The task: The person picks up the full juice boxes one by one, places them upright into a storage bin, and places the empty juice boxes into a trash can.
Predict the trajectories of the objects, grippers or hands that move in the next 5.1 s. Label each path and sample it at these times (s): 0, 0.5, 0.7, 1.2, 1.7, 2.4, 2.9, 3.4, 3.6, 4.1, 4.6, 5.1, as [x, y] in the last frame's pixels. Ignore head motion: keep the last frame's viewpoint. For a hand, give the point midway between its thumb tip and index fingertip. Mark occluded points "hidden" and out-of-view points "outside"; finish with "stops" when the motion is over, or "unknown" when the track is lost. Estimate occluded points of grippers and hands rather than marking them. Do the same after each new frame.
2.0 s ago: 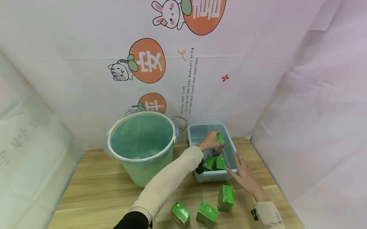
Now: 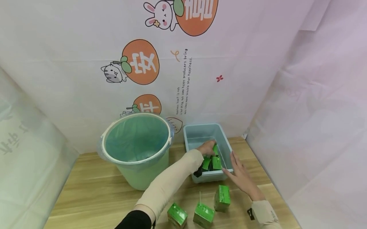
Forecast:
left hand: [220, 149] [218, 145] [217, 144] [215, 142] [208, 145] [197, 163] [190, 178] [190, 189] [190, 194] [188, 202] [187, 207] [186, 209]

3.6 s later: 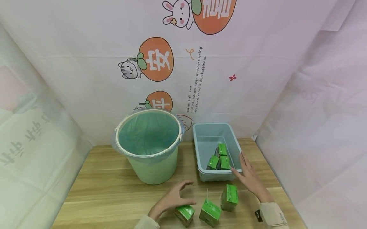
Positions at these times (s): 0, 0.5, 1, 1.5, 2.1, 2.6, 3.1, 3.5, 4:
green juice box: [185, 214] [185, 214] [185, 210] [184, 211] [184, 211] [184, 212] [184, 210] [183, 208] [182, 204]
left hand: [198, 191] [196, 199] [195, 204] [193, 206] [192, 205] [193, 205] [193, 205] [191, 203] [190, 199]

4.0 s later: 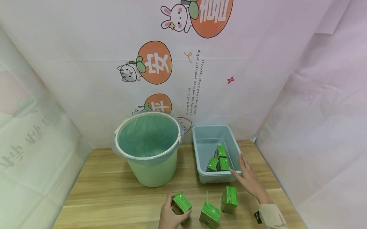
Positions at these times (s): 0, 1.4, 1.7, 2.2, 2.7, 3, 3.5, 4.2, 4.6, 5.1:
green juice box: [181, 205] [185, 176] [188, 171] [194, 162] [197, 157] [200, 153] [203, 148] [207, 142] stops
left hand: [190, 201] [193, 173] [196, 167] [202, 158] [205, 152] [208, 149] [212, 142] [215, 136] stops

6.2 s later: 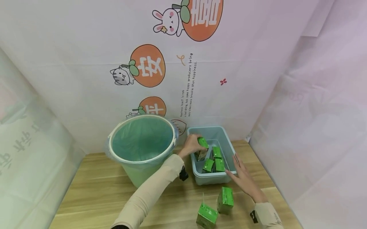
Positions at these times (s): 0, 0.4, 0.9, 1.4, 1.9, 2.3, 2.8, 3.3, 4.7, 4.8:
green juice box: [201, 148] [200, 150] [200, 154] stops
left hand: [209, 144] [207, 147] [207, 152] [206, 153] [207, 152] [207, 150] [207, 147] [204, 146] [201, 151] [200, 152]

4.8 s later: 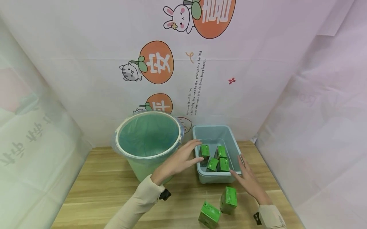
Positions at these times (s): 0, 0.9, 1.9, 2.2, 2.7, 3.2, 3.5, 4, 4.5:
left hand: [206, 150] [188, 150] [147, 136] [143, 136] [138, 138] unknown

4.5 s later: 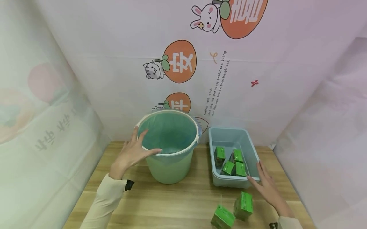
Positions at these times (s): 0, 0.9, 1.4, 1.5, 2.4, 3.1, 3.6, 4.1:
right hand: [257, 169] [259, 185] [256, 191] [254, 193] [246, 199] stops

